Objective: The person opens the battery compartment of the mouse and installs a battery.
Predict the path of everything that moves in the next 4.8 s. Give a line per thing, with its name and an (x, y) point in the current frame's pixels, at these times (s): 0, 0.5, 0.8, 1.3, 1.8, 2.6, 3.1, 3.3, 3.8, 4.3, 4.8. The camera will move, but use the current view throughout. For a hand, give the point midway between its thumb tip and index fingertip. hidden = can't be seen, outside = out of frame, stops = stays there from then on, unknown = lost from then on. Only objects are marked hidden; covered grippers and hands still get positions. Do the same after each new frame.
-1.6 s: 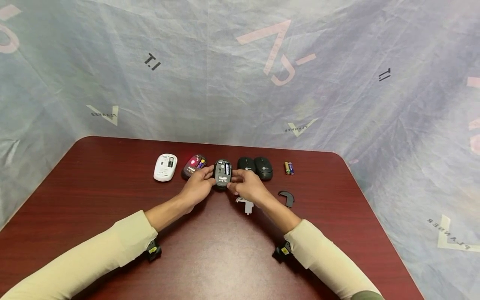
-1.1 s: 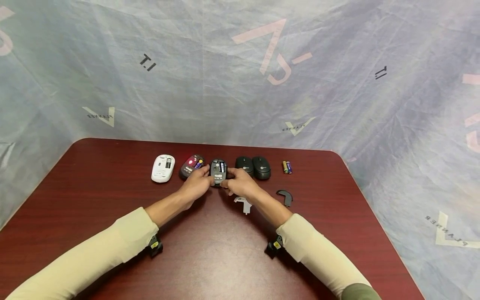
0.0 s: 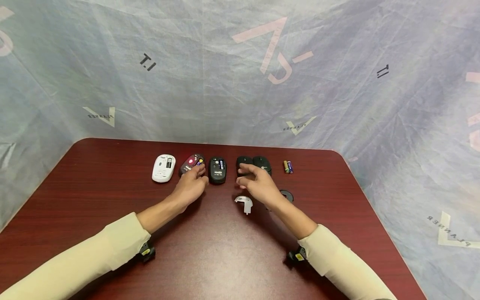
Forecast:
black wireless mouse: (244, 166) (244, 166) (244, 166) (247, 168) (245, 169) (245, 167) (243, 171) (243, 173) (240, 184) (238, 193) (238, 195)
left hand: (206, 171) (220, 164) (235, 157) (242, 156) (241, 156) (244, 173) (241, 169) (242, 172) (239, 178) stops
right hand: (239, 172) (253, 160) (254, 152) (255, 151) (250, 156) (251, 170) (250, 169) (250, 172) (246, 178) (241, 183) (241, 187)

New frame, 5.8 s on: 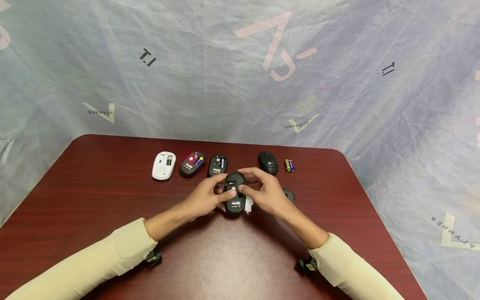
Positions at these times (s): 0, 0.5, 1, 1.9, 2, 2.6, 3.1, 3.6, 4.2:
black curved battery cover: (239, 178) (244, 172) (259, 174) (306, 182) (305, 184) (303, 188) stops
right hand: (239, 179) (246, 174) (263, 175) (311, 180) (311, 182) (309, 189) (303, 174) (295, 164) (295, 164)

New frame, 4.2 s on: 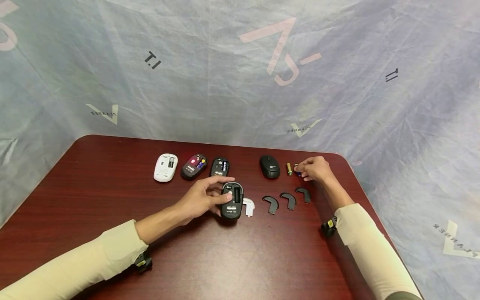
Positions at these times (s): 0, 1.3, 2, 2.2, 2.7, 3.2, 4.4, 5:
black wireless mouse: (232, 201) (234, 199) (236, 198) (237, 198) (237, 198) (238, 199) (246, 174) (246, 171)
blue AA battery: (298, 172) (259, 187) (246, 187) (244, 190) (243, 193) (242, 194) (251, 169) (249, 167)
left hand: (234, 190) (236, 188) (238, 187) (238, 186) (239, 187) (239, 188) (241, 171) (244, 164)
right hand: (297, 168) (261, 183) (247, 184) (245, 186) (244, 186) (241, 185) (252, 175) (253, 175)

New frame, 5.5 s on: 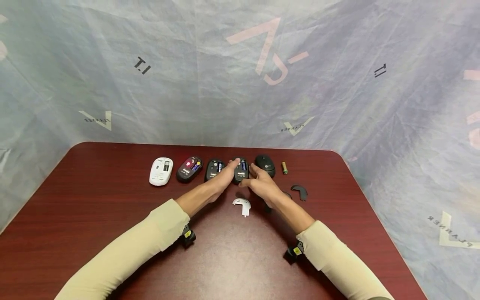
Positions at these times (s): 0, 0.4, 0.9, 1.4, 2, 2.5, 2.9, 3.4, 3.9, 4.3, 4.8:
black wireless mouse: (265, 165) (265, 165) (265, 165) (265, 165) (267, 166) (265, 166) (266, 166) (263, 167) (257, 171) (251, 175) (240, 188)
left hand: (236, 160) (234, 161) (243, 165) (259, 160) (264, 159) (264, 161) (266, 166) (266, 167) (259, 170) (253, 174) (239, 179)
right hand: (247, 173) (249, 174) (263, 171) (278, 159) (277, 159) (274, 162) (275, 167) (271, 165) (265, 169) (260, 172) (247, 180)

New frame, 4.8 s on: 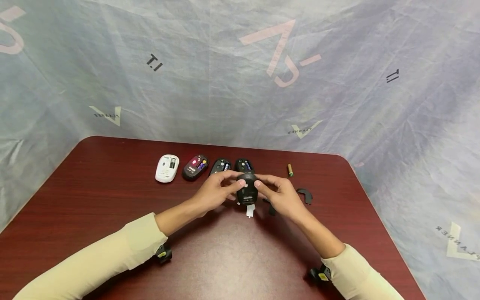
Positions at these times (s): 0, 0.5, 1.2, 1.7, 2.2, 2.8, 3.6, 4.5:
black wireless mouse: (247, 188) (240, 194) (240, 197) (239, 201) (238, 206) (232, 206) (234, 204) (231, 201)
black curved battery cover: hidden (243, 183) (244, 182) (245, 186) (245, 181) (262, 196) (254, 202) (254, 207)
left hand: (245, 179) (238, 183) (239, 193) (239, 196) (238, 200) (233, 199) (234, 198) (231, 189)
right hand: (254, 181) (246, 187) (246, 190) (243, 188) (246, 181) (264, 193) (255, 202) (284, 173)

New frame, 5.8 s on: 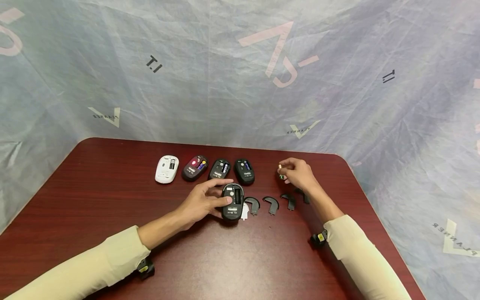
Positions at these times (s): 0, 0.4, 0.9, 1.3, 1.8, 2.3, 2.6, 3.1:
black wireless mouse: (233, 203) (234, 203) (234, 202) (235, 201) (234, 200) (235, 202) (236, 196) (252, 180)
gold and green AA battery: (281, 172) (265, 176) (245, 186) (241, 191) (239, 195) (240, 197) (241, 191) (258, 176)
left hand: (233, 191) (234, 192) (234, 191) (234, 190) (234, 189) (235, 190) (235, 184) (249, 175)
right hand: (280, 167) (265, 172) (246, 181) (240, 186) (238, 185) (238, 188) (240, 182) (260, 171)

